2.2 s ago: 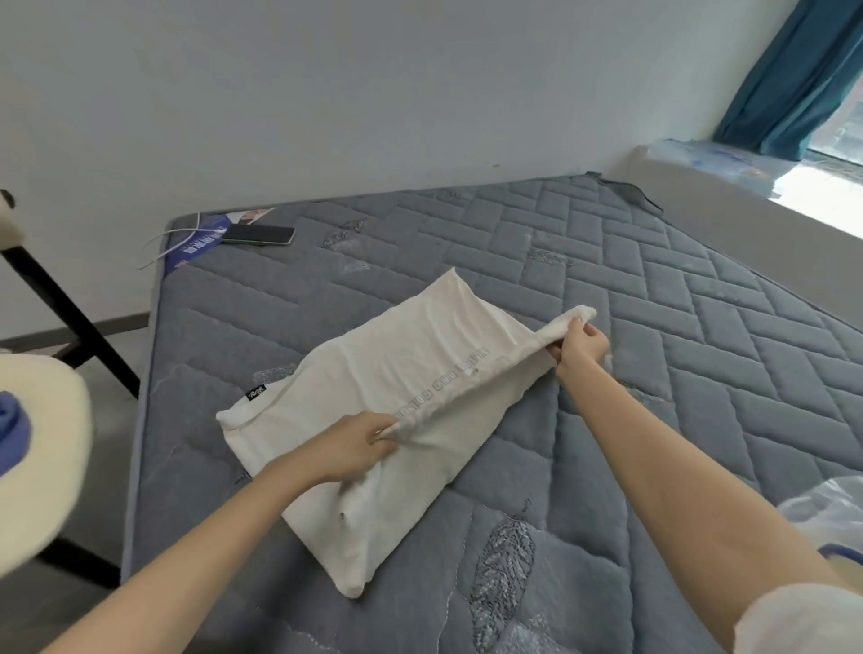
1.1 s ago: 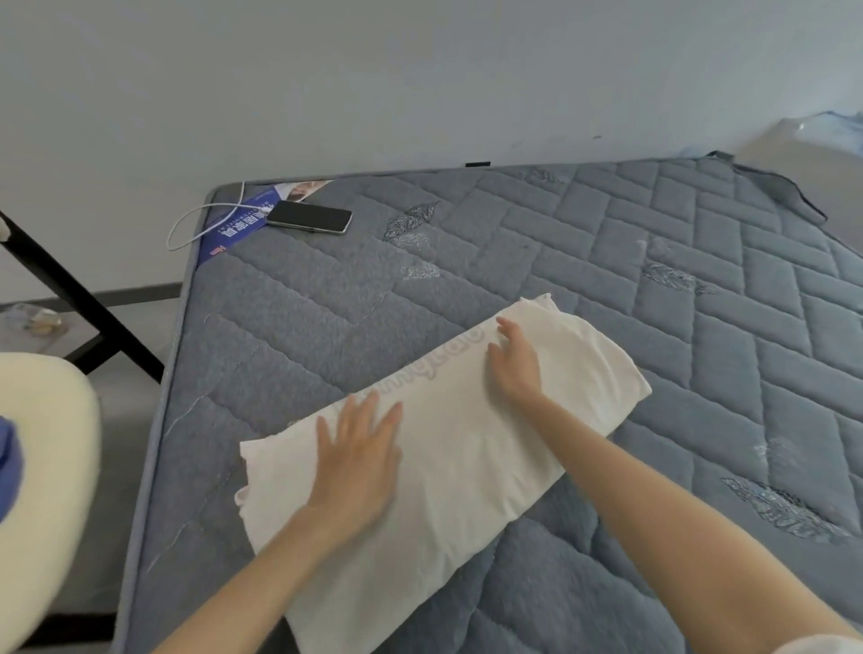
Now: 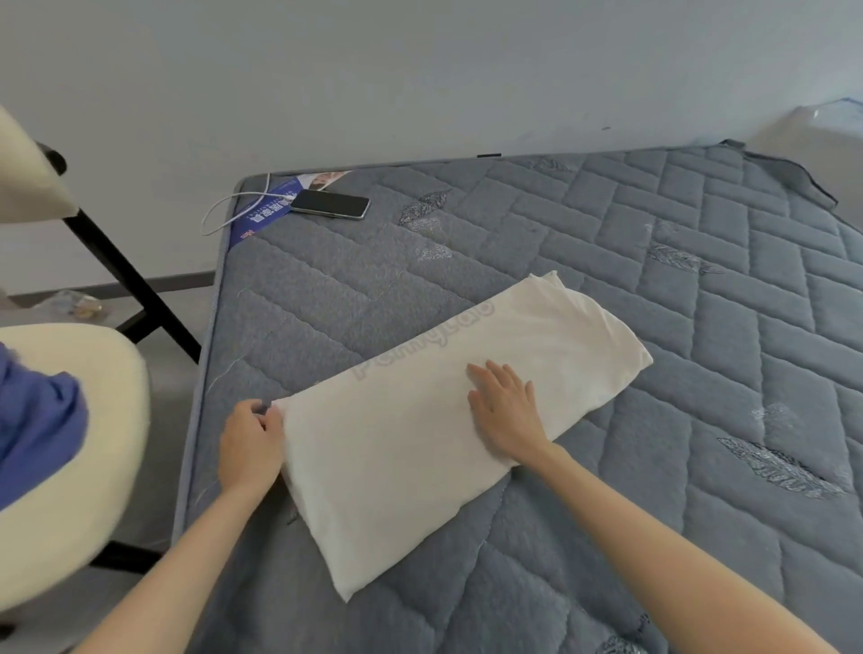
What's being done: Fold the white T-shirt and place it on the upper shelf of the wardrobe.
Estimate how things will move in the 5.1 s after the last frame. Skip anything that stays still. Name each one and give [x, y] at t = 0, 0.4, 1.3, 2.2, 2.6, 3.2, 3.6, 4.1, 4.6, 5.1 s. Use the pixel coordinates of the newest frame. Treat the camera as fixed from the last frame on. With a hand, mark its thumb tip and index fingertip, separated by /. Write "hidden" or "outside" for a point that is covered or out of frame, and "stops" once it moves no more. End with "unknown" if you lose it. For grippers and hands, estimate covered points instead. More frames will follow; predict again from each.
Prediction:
white T-shirt: [445, 411] [459, 403] [453, 407] [485, 414] [497, 403] [556, 435] [520, 596] [474, 525] [460, 443] [463, 485]
left hand: [270, 407]/[262, 408] [270, 403]/[273, 413] [383, 377]/[361, 362] [425, 398]/[429, 395] [446, 383]/[444, 296] [441, 282]/[386, 237] [441, 385]/[406, 331] [400, 375]/[373, 356] [390, 328]/[384, 308] [405, 409]/[386, 403]
right hand: [476, 389]/[471, 362] [373, 412]/[362, 383] [482, 450]/[486, 502] [530, 435]/[548, 426] [597, 417]/[614, 348] [843, 289]/[858, 294] [793, 297]/[768, 332] [564, 343]/[578, 357] [544, 314]/[546, 312] [570, 389]/[559, 401]

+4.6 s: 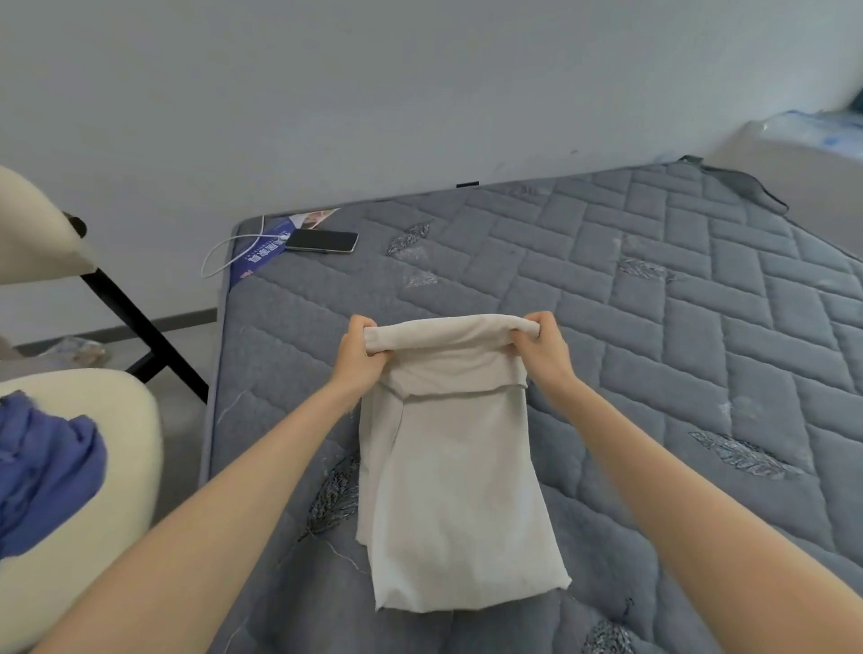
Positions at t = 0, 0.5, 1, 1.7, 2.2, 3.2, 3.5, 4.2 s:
white T-shirt: [452, 452] [456, 489] [458, 515] [451, 504] [451, 502] [294, 453] outside hidden
left hand: [383, 352]/[376, 335] [400, 424]/[382, 420] [387, 562]/[370, 508] [396, 514]/[367, 494] [385, 453]/[356, 474] [189, 423]/[176, 438] outside unknown
right hand: [518, 330]/[519, 329] [545, 395]/[536, 406] [532, 509]/[561, 499] [507, 486]/[523, 480] [517, 458]/[527, 484] [384, 373]/[385, 396] [93, 385]/[115, 403] outside

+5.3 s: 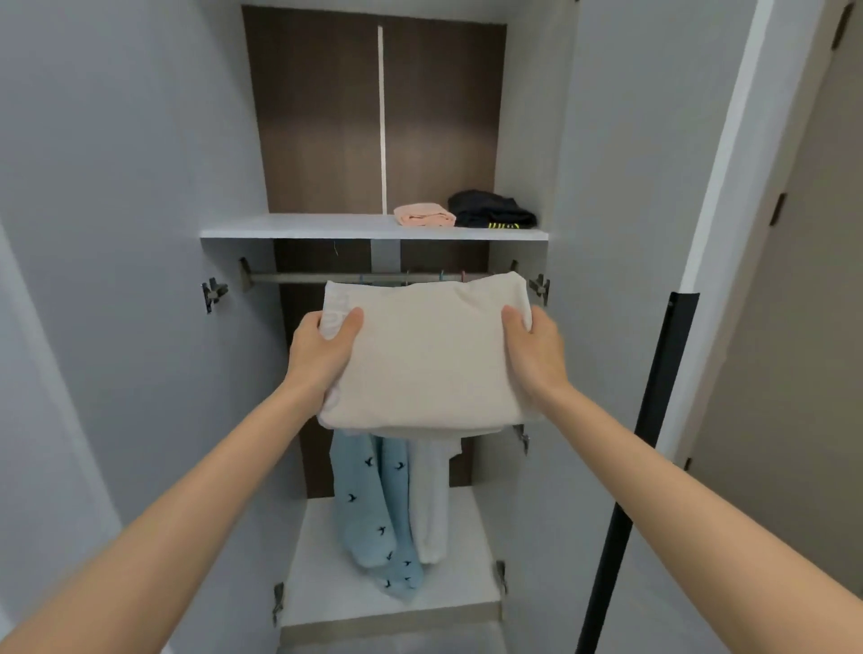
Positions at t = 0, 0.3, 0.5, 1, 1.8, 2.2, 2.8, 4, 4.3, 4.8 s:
white T-shirt: [426, 356] [397, 271] [370, 246] [328, 207] [329, 222] [344, 217] [340, 212] [359, 206] stops
left hand: [355, 307]/[341, 315] [332, 229]/[326, 245] [301, 208]/[306, 227] [272, 172]/[277, 186] [306, 206]/[301, 199] [322, 209]/[309, 204] [324, 203]/[326, 199] [345, 213]/[344, 201] [355, 192]/[355, 178] [360, 219]/[360, 201]
right hand: [511, 308]/[504, 325] [457, 218]/[454, 233] [423, 196]/[418, 204] [361, 168]/[369, 179] [335, 195]/[338, 204] [361, 209]/[357, 218] [348, 208]/[344, 206] [387, 213]/[373, 204] [395, 198]/[387, 187] [424, 226]/[413, 215]

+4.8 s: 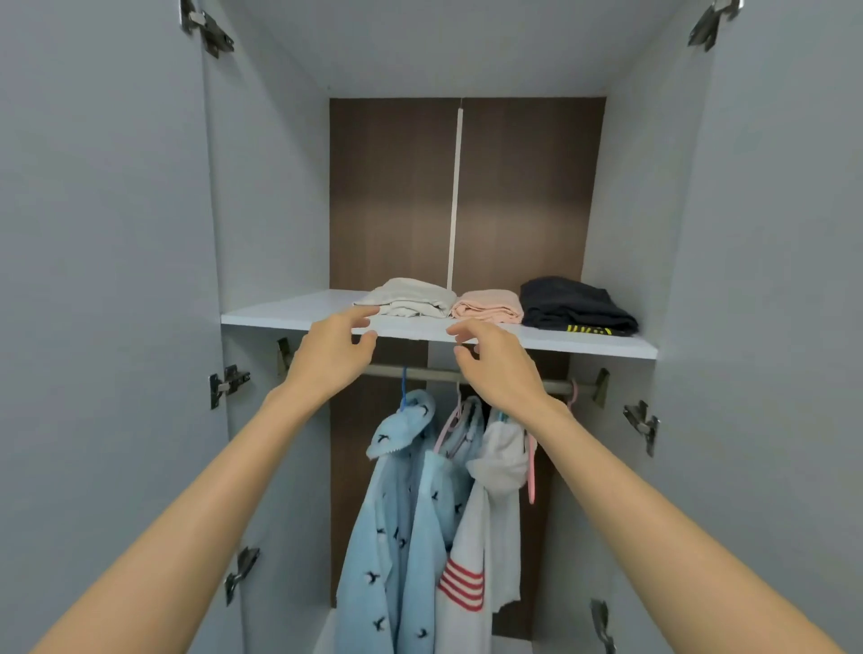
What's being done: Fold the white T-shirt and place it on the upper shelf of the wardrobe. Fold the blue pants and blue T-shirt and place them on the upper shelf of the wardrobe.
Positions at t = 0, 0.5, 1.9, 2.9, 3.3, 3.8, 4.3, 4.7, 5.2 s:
left hand: [370, 328]/[377, 302] [347, 553]/[374, 493] unknown
right hand: [459, 342]/[447, 324] [491, 599]/[475, 540] unknown

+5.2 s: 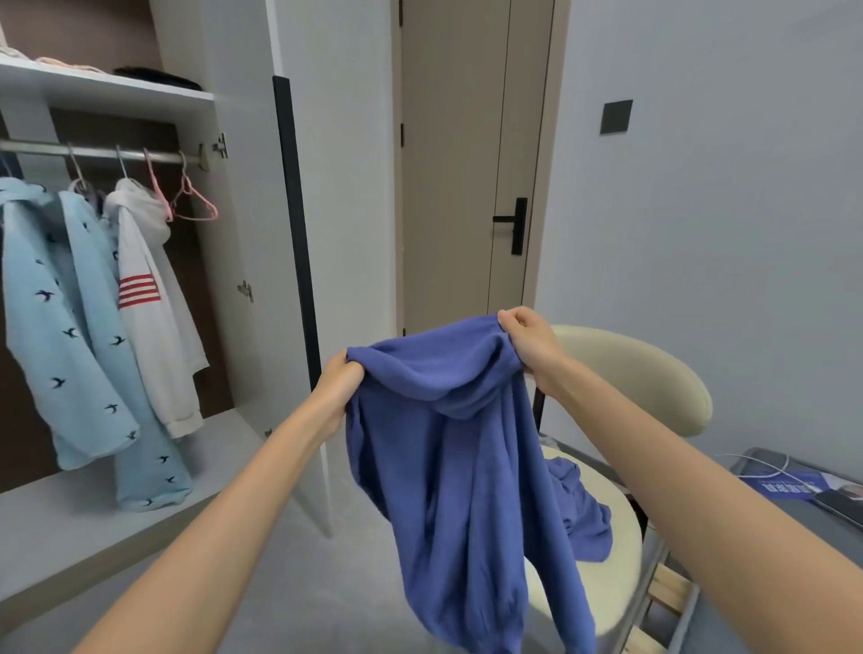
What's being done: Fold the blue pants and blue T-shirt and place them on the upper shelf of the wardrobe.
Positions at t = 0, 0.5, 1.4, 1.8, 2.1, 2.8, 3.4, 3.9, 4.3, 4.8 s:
blue pants: [458, 472] [477, 442] [409, 492] [422, 439] [451, 472] [415, 500] [359, 505] [327, 493] [317, 469] [304, 482]
left hand: [362, 356]/[378, 365] [444, 418]/[432, 358] [424, 380]/[423, 382] [386, 347]/[386, 353] [375, 366]/[348, 350] [406, 386]/[415, 374] [328, 334]/[328, 332] [289, 298]/[289, 301] [175, 304]/[177, 303] [207, 333]/[201, 352]
right hand: [502, 313]/[499, 329] [492, 284]/[473, 288] [456, 428]/[444, 388] [442, 409]/[444, 396] [440, 364]/[442, 373] [395, 374]/[411, 396] [351, 409]/[355, 415] [358, 468]/[367, 452] [385, 332]/[409, 362] [396, 309]/[412, 322]

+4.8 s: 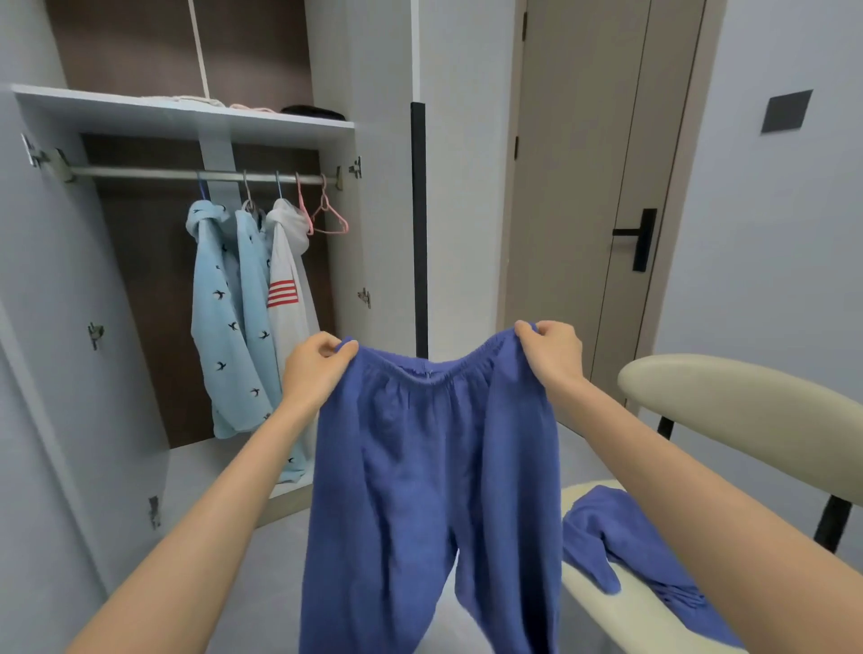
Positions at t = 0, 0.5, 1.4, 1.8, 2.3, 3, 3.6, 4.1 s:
blue pants: [431, 492] [422, 513] [446, 506] [446, 504] [428, 498] [444, 501] [432, 497] [432, 499]
left hand: [351, 339]/[346, 355] [421, 357]/[421, 372] [433, 377]/[440, 378] [423, 363]/[435, 359] [420, 352]/[433, 349] [419, 353]/[431, 349] [419, 344]/[432, 341] [430, 348]/[441, 346]
right hand: [525, 328]/[545, 343] [440, 371]/[441, 388] [450, 402]/[462, 374] [451, 415]/[447, 375] [449, 410]/[437, 369] [454, 407]/[440, 364] [443, 424]/[455, 428] [437, 439]/[441, 429]

